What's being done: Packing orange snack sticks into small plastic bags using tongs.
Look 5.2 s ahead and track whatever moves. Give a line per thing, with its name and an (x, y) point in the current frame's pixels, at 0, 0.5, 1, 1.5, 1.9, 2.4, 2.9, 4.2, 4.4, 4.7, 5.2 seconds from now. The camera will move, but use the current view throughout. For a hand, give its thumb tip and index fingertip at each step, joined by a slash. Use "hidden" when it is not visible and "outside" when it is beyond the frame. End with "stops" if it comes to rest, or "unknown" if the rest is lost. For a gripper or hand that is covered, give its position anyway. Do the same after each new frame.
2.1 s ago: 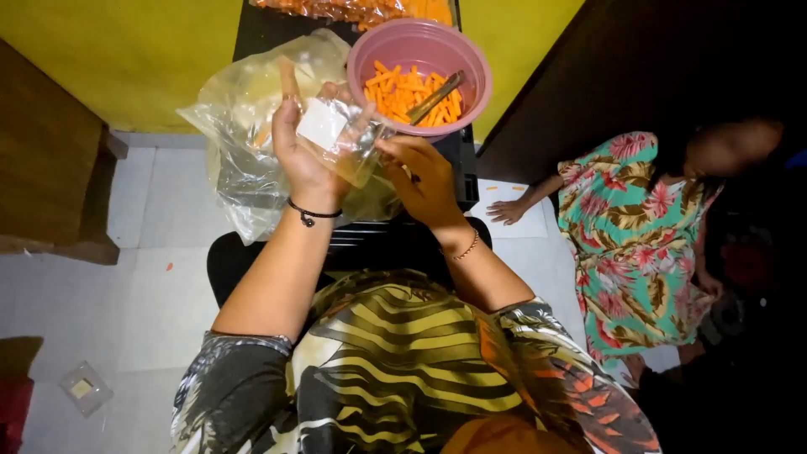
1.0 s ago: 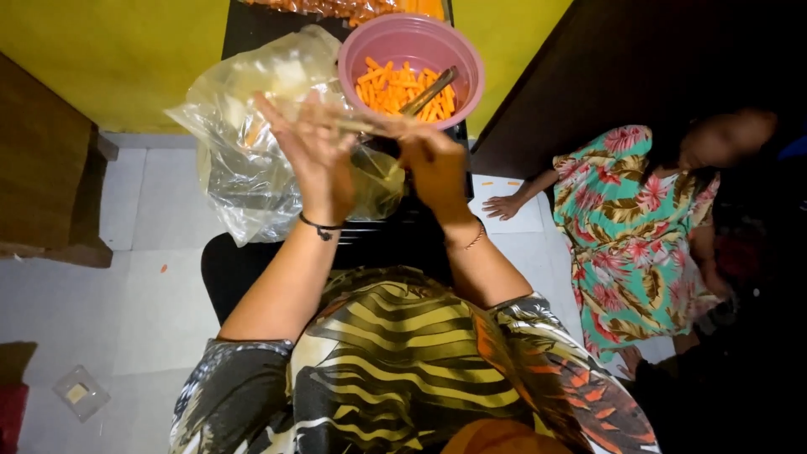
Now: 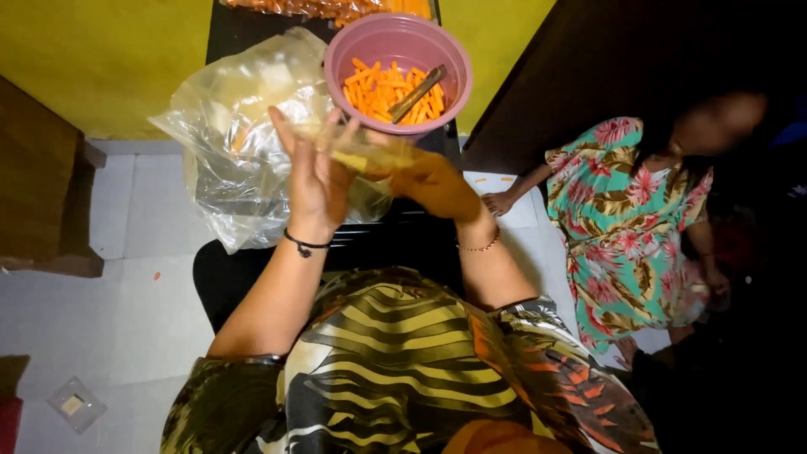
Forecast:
small clear plastic bag with white label: (353, 153) (319, 169) (308, 174) (307, 172) (301, 174) (296, 166) (295, 166) (301, 140) (311, 143) (320, 140) (353, 119)
metal tongs: (417, 93) (417, 93) (411, 102) (405, 99) (418, 72) (403, 99) (403, 84) (409, 166) (399, 159) (401, 158) (395, 142)
orange snack stick: hidden hidden hidden hidden hidden hidden hidden (352, 167) (344, 157) (339, 157) (342, 134)
left hand: (299, 131)/(271, 112) (248, 126)/(266, 123) (238, 128)/(263, 116) (241, 128)/(284, 126) (231, 132)/(253, 114) (228, 131)/(226, 112) (228, 131)/(227, 112) (228, 97)/(234, 70) (250, 98)/(251, 59) (275, 102)/(264, 58) (327, 108)/(314, 83)
right hand: (391, 188)/(393, 195) (390, 193)/(377, 177) (430, 104)/(422, 100) (427, 105)/(436, 103) (433, 79)/(449, 65) (414, 100)/(435, 95) (421, 87)/(434, 85) (437, 159)/(433, 149) (428, 153)/(424, 141) (428, 158)/(423, 146) (417, 146)/(410, 131)

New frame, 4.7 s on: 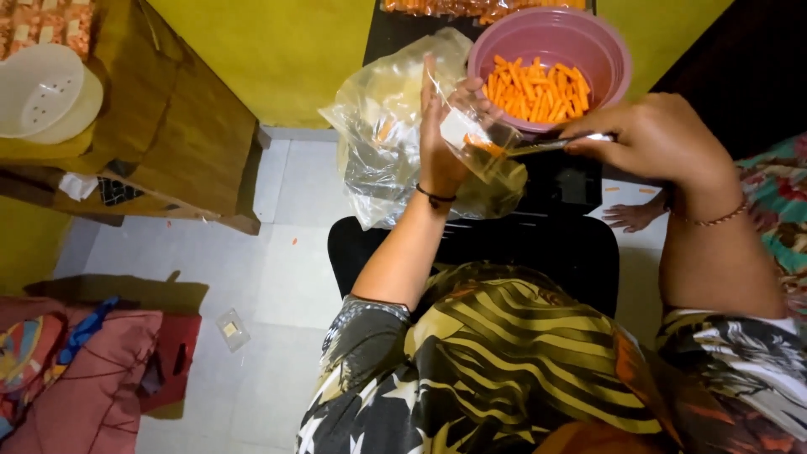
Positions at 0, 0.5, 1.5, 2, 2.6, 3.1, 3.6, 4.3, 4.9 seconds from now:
small clear plastic bag with white label: (469, 129) (501, 109) (515, 115) (527, 119) (524, 125) (442, 111) (446, 114) (462, 112) (468, 120)
metal tongs: (552, 145) (546, 130) (571, 130) (571, 132) (556, 143) (596, 94) (572, 105) (610, 114) (608, 122)
orange snack stick: (484, 145) (489, 123) (500, 136) (498, 142) (495, 151) (426, 138) (432, 140) (442, 138) (446, 140)
left hand: (436, 93)/(428, 54) (480, 97)/(466, 75) (483, 127)/(485, 121) (487, 134)/(496, 128) (494, 141)/(495, 133) (417, 131)/(412, 123) (420, 133)/(417, 125) (436, 126)/(433, 122) (444, 125)/(441, 123)
right hand: (580, 146)/(575, 134) (567, 135)/(560, 119) (596, 136)/(591, 120) (591, 136)/(588, 119) (582, 146)/(580, 131) (613, 101)/(631, 87) (581, 107)/(605, 107) (642, 116)/(633, 97) (642, 119)/(620, 98)

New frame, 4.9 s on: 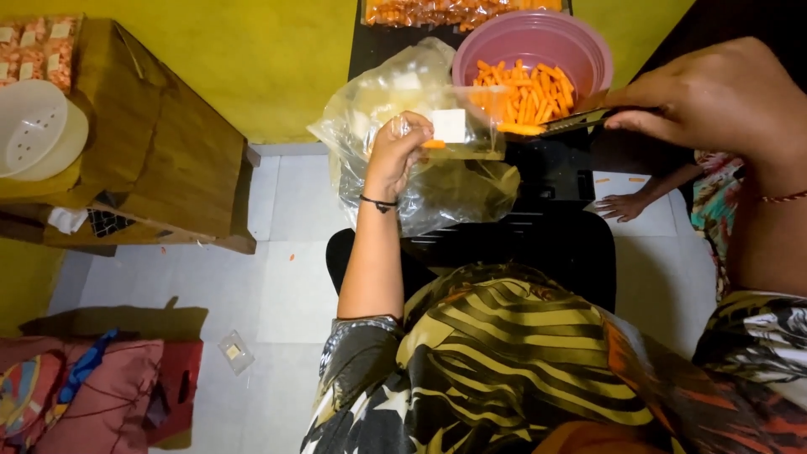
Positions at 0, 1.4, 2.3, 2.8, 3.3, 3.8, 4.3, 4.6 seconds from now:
small clear plastic bag with white label: (451, 124) (458, 123) (489, 125) (486, 122) (492, 129) (449, 119) (445, 120) (443, 120)
metal tongs: (588, 119) (566, 117) (548, 130) (550, 130) (529, 139) (582, 97) (560, 95) (563, 88)
orange snack stick: (431, 145) (437, 144) (459, 149) (457, 145) (463, 151) hidden hidden hidden
orange snack stick: (521, 129) (496, 124) (483, 135) (470, 131) (457, 140) hidden hidden hidden
left hand: (428, 130)/(425, 128) (430, 135)/(432, 124) (462, 137)/(462, 131) (460, 133)/(458, 127) (465, 139)/(464, 135) (427, 136)/(424, 130) (422, 138)/(420, 136) (419, 138)/(420, 135)
right hand: (620, 113)/(598, 94) (587, 123)/(579, 104) (563, 139)/(560, 116) (566, 134)/(569, 116) (548, 142)/(554, 126) (603, 103)/(608, 82) (572, 101)/(592, 86) (577, 94)/(591, 79)

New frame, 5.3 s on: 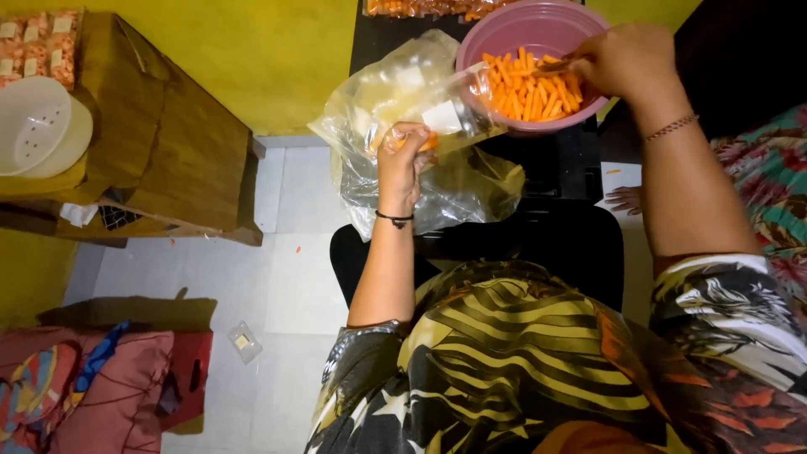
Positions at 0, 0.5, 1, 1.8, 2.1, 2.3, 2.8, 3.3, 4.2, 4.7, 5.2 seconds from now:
small clear plastic bag with white label: (446, 113) (445, 114) (453, 115) (486, 130) (484, 128) (488, 128) (489, 132) (453, 118) (433, 121) stops
metal tongs: (562, 66) (603, 90) (594, 103) (536, 125) (544, 122) (538, 128) (526, 136) (589, 91) (554, 60) (564, 79) (553, 82)
orange snack stick: hidden (533, 87) (523, 109) (472, 135) (475, 132) (469, 136) (446, 139) (410, 133) hidden hidden hidden
left hand: (422, 133)/(422, 130) (423, 131)/(421, 128) (432, 131)/(427, 123) (462, 137)/(463, 129) (457, 134)/(458, 129) (464, 136)/(465, 130) (467, 140)/(465, 136) (429, 131)/(425, 124) (406, 137)/(405, 133) stops
right hand: (579, 64)/(590, 56) (625, 95)/(629, 73) (620, 104)/(625, 82) (552, 131)/(550, 111) (565, 125)/(561, 108) (556, 129)/(553, 113) (540, 145)/(542, 123) (606, 97)/(619, 73) (559, 64)/(580, 52) (577, 82)/(594, 63) (566, 85)/(582, 72)

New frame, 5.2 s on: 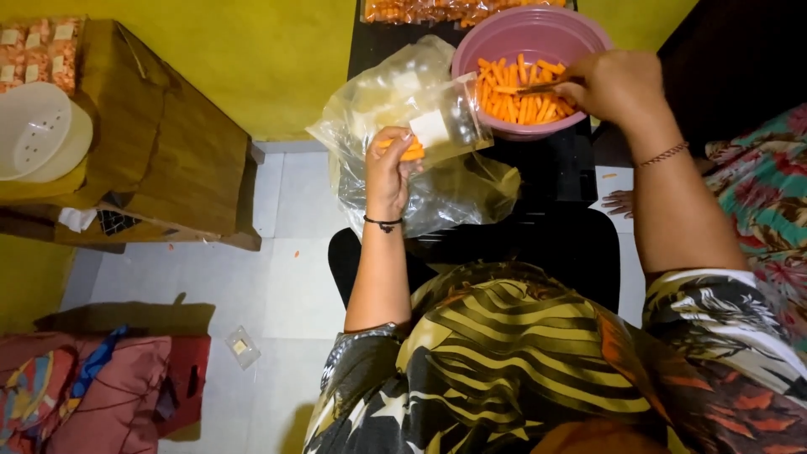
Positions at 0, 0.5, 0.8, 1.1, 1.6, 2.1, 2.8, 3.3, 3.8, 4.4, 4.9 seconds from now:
small clear plastic bag with white label: (435, 124) (443, 125) (445, 127) (461, 132) (478, 132) (495, 136) (495, 136) (490, 133) (470, 121) (496, 143) (494, 153)
metal tongs: (550, 86) (593, 111) (583, 113) (569, 118) (547, 121) (540, 132) (535, 134) (537, 128) (567, 113) (528, 146) (522, 155)
orange snack stick: (506, 90) (527, 115) (514, 122) (502, 135) (480, 129) (475, 133) (465, 138) (470, 135) hidden hidden hidden
left hand: (407, 136)/(407, 133) (416, 140)/(415, 138) (418, 140)/(415, 138) (435, 141)/(434, 139) (451, 140)/(455, 138) (455, 133)/(464, 124) (467, 138)/(466, 131) (461, 135)/(459, 131) (434, 133)/(436, 129) (455, 139)/(454, 137) (468, 144)/(465, 143)
right hand: (563, 89)/(579, 75) (620, 114)/(616, 95) (610, 116)/(604, 96) (598, 116)/(588, 101) (565, 124)/(564, 105) (555, 138)/(559, 115) (550, 137)/(554, 120) (554, 133)/(557, 120) (579, 141)/(585, 112) (545, 191)/(531, 88) (541, 170)/(535, 138)

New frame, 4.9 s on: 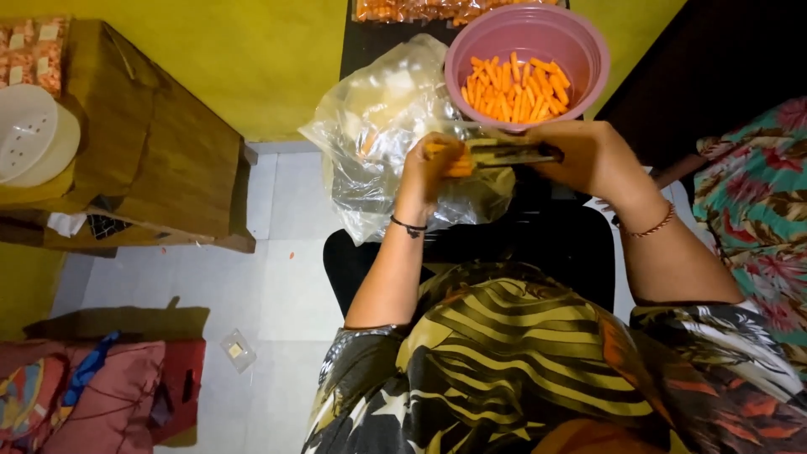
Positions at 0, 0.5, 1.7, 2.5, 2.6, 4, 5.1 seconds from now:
small clear plastic bag with white label: (487, 151) (443, 129) (432, 126) (439, 124) (441, 123) (491, 143) (493, 154)
metal tongs: (514, 154) (560, 57) (565, 88) (580, 91) (573, 98) (545, 128) (526, 143)
orange snack stick: hidden hidden (516, 103) (519, 101) (513, 109) (482, 136) (455, 148)
left hand: (461, 143)/(458, 141) (406, 140)/(405, 137) (395, 136)/(393, 138) (407, 134)/(402, 130) (411, 132)/(404, 126) (465, 142)/(462, 125) (468, 148)/(466, 139)
right hand: (534, 169)/(527, 137) (575, 71)/(592, 55) (587, 91)/(587, 75) (627, 85)/(620, 61) (627, 83)/(610, 69) (569, 128)/(562, 110) (549, 158)/(554, 135)

